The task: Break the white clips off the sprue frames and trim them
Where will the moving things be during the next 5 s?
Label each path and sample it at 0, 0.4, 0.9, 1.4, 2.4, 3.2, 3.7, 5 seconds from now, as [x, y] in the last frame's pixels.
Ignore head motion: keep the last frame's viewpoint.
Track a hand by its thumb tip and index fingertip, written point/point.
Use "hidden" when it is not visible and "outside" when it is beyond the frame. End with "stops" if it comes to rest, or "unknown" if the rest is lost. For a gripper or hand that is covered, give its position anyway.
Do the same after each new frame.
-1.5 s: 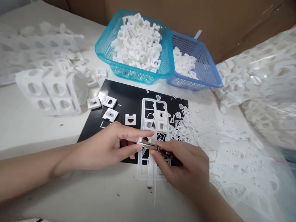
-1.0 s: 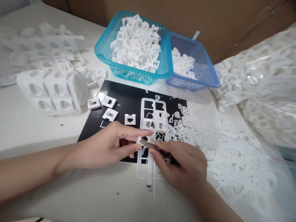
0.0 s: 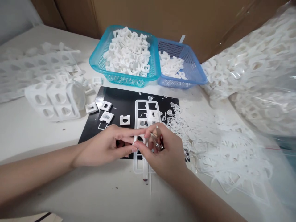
metal snips with red handle: [158, 139] [154, 138] [154, 144] [162, 147] [169, 137] [172, 129] [174, 129] [166, 160]
white square plastic clip: [139, 140] [139, 142] [136, 141] [139, 147] [140, 144] [143, 143] [141, 143] [140, 140]
left hand: [137, 148]/[151, 133] [139, 148]/[148, 146] [138, 147]/[150, 140] [141, 152]/[154, 143] [138, 141]/[145, 130] [137, 146]/[148, 149] [137, 149]/[152, 134] [135, 148]/[150, 129]
right hand: [139, 142]/[148, 141] [146, 143]/[153, 144] [143, 142]/[154, 145] [145, 143]/[161, 151] [144, 138]/[166, 142] [148, 132]/[166, 140] [146, 133]/[167, 139] [156, 157]/[152, 147]

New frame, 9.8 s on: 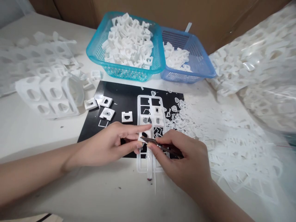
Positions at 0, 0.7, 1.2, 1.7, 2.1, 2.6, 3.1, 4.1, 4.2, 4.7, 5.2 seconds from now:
metal snips with red handle: [162, 146] [162, 145] [162, 146] [162, 146] [162, 146] [162, 146] [162, 146] [162, 147] [162, 147] [173, 134] [174, 135]
right hand: [154, 142]/[160, 149] [155, 142]/[160, 145] [154, 143]/[159, 145] [154, 142]/[159, 147] [156, 143]/[160, 149] [154, 143]/[159, 148] [155, 142]/[159, 145] [155, 143]/[159, 150] [156, 143]/[161, 150] [153, 138]/[155, 135] [150, 138]/[159, 149]

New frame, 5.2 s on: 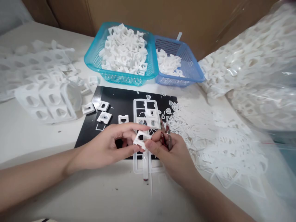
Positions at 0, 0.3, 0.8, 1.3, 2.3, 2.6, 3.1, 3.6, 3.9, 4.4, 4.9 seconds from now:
metal snips with red handle: [167, 136] [170, 129] [164, 131] [165, 146] [158, 147] [158, 147] [158, 145] [165, 145] [160, 148] [157, 148] [157, 148]
white square plastic clip: [142, 139] [147, 135] [143, 144] [141, 141] stops
left hand: [139, 147]/[149, 130] [133, 135]/[143, 125] [136, 149]/[149, 139] [137, 147]/[147, 137] [138, 147]/[148, 136] stops
right hand: [144, 140]/[153, 149] [151, 134]/[159, 143] [147, 138]/[158, 149] [155, 146]/[157, 146] [152, 147]/[153, 146] [151, 147]/[154, 148] [152, 145]/[156, 145] [155, 147]/[159, 144] [152, 150]/[159, 152] [151, 147]/[154, 149] [152, 145]/[154, 149]

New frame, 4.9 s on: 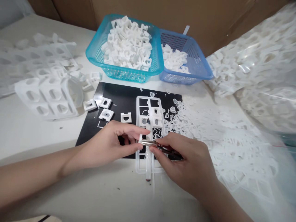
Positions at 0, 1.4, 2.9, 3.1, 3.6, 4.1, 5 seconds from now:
metal snips with red handle: [161, 148] [166, 141] [198, 120] stops
white-handled craft knife: [148, 157] [148, 157] [157, 164] [184, 160] [184, 134] [173, 148] [172, 148]
white square plastic clip: [144, 139] [142, 140] [145, 123] [146, 124] [145, 125] [146, 127] [126, 98]
left hand: [140, 145]/[152, 134] [142, 145]/[150, 136] [142, 127]/[144, 120] [145, 128]/[148, 119] [146, 129]/[149, 121] [146, 128]/[151, 123] [131, 102]/[131, 99]
right hand: [156, 145]/[158, 149] [148, 141]/[153, 148] [160, 143]/[156, 154] [173, 139]/[171, 148] [166, 128]/[175, 138] [162, 134]/[171, 142] [164, 136]/[174, 144]

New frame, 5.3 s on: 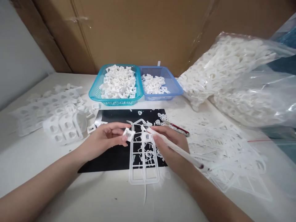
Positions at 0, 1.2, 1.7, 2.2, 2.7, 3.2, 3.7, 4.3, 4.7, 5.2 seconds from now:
white-handled craft knife: [174, 147] [177, 171] [167, 176] [154, 184] [156, 187] [191, 140] [187, 132] [179, 141] [171, 143] [171, 149]
white square plastic clip: [129, 134] [134, 143] [135, 142] [136, 144] [132, 139] [131, 136] [125, 111] hidden hidden hidden
left hand: [129, 138]/[132, 127] [133, 150]/[134, 139] [135, 148]/[134, 137] [134, 148]/[134, 140] [133, 145]/[130, 140] [131, 143]/[129, 133] [119, 105]/[130, 113] [145, 144]/[148, 131] [144, 141]/[146, 134] [142, 141]/[143, 136]
right hand: [154, 136]/[149, 131] [156, 140]/[150, 138] [142, 151]/[138, 154] [139, 151]/[136, 151] [143, 151]/[137, 148] [175, 124]/[171, 123] [172, 125]/[172, 132] [159, 136]/[157, 140] [155, 140]/[151, 144] [152, 144]/[149, 146]

